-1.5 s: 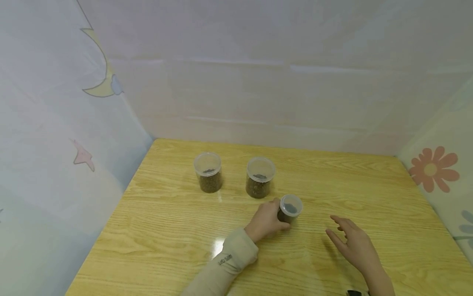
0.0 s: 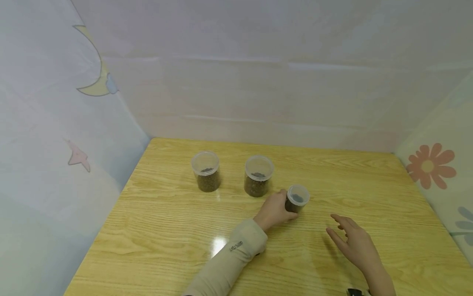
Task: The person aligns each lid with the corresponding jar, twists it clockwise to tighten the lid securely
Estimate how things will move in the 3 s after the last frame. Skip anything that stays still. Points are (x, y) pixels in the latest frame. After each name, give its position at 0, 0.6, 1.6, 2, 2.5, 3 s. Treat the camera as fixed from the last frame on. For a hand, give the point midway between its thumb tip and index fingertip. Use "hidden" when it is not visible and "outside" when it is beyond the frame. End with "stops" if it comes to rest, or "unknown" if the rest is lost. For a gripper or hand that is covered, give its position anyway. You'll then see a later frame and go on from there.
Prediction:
small clear lidded jar with dark contents: (296, 199) (300, 195) (308, 189) (312, 185) (315, 183) hidden
left hand: (300, 208) (303, 204) (311, 196) (313, 193) (316, 191) unknown

